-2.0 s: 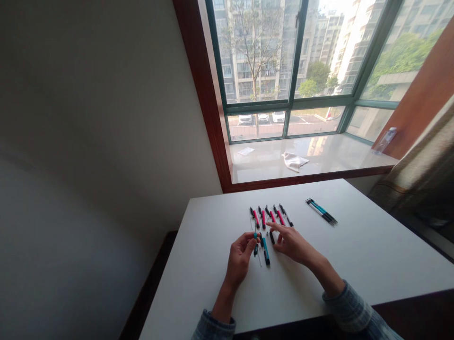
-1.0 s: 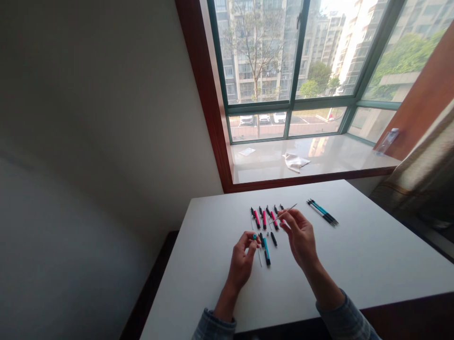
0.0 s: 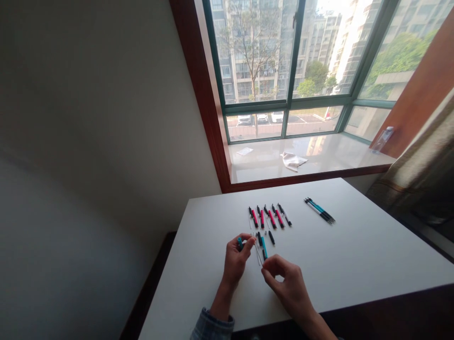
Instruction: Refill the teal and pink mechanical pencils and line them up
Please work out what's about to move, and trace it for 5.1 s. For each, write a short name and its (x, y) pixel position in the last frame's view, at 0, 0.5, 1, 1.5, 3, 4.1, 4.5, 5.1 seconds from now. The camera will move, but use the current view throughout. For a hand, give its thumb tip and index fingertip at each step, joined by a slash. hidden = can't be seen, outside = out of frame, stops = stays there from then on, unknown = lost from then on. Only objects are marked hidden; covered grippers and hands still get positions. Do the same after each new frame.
teal pencil barrel: (240, 245) (239, 242) (242, 245) (247, 250) (248, 245) (268, 230) (289, 245) (278, 245)
thin white refill: (259, 255) (267, 241) (267, 241) hidden hidden (271, 252) stops
left hand: (255, 238)/(254, 243) (253, 238)/(252, 243) (257, 240)/(256, 246) (262, 246)/(262, 255) (249, 238)/(253, 229) (259, 245)/(257, 244) stops
right hand: (262, 271)/(264, 273) (268, 252)/(266, 253) (268, 253)/(264, 251) (262, 252)/(254, 244) (249, 260)/(254, 256) (273, 228)/(274, 224) (293, 251)/(291, 250) (281, 256)/(276, 254)

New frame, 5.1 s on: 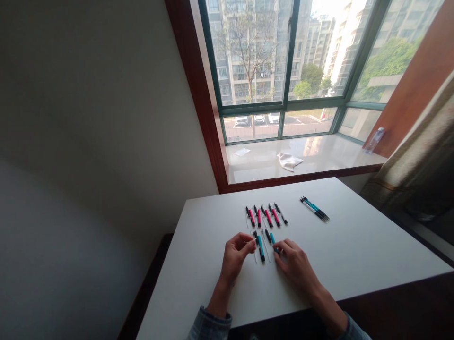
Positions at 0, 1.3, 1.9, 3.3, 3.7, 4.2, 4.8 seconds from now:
teal mechanical pencil: (316, 208) (316, 208) (316, 208) (315, 197) (279, 246) (263, 239) (263, 239)
left hand: (257, 241)/(254, 243) (263, 247)/(261, 243) (253, 237)/(251, 231) (249, 230)/(252, 229) (259, 238)/(261, 231) (265, 242)/(265, 239) (260, 237)/(265, 245)
right hand: (277, 253)/(272, 251) (264, 245)/(262, 245) (267, 240)/(263, 243) (318, 200)/(317, 202) (274, 232)/(272, 227) (266, 226)/(278, 240) (271, 233)/(269, 232)

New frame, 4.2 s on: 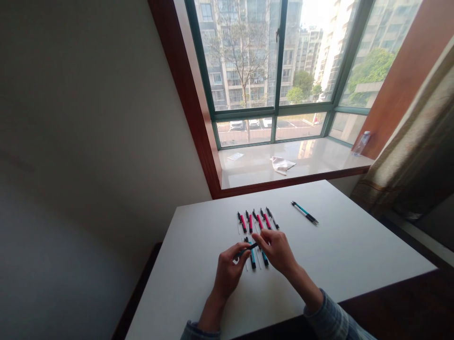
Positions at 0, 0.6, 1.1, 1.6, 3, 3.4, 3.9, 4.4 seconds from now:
teal mechanical pencil: (248, 249) (247, 249) (245, 247) (243, 247) (245, 251) (244, 256) (241, 256) (239, 260)
right hand: (254, 235)/(266, 249) (257, 242)/(256, 241) (267, 234)/(261, 227) (265, 237)/(262, 233) (247, 248)/(254, 249) (244, 246)/(240, 242) (243, 249)/(238, 227) (245, 249)/(240, 228)

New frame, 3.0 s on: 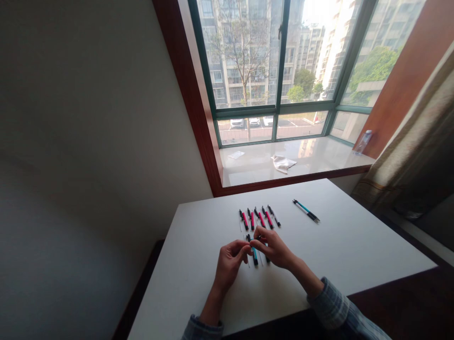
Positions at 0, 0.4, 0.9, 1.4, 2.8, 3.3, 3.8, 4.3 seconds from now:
teal mechanical pencil: (249, 246) (249, 250) (247, 249) (246, 252) (244, 251) (247, 253) (244, 248) (227, 245)
black pencil grip tip: hidden hidden hidden hidden (244, 236) (241, 222) (236, 235) (236, 235)
left hand: (252, 246)/(253, 250) (252, 247)/(253, 244) (250, 248)/(251, 244) (249, 249)/(250, 245) (246, 248)/(249, 244) (248, 249)/(251, 246) (245, 244)/(246, 241) (224, 235)/(224, 233)
right hand: (250, 243)/(257, 245) (247, 241)/(243, 237) (246, 244)/(241, 222) (248, 244)/(244, 224) (243, 244)/(242, 222) (245, 223)/(244, 205) (275, 232)/(273, 230) (250, 229)/(246, 227)

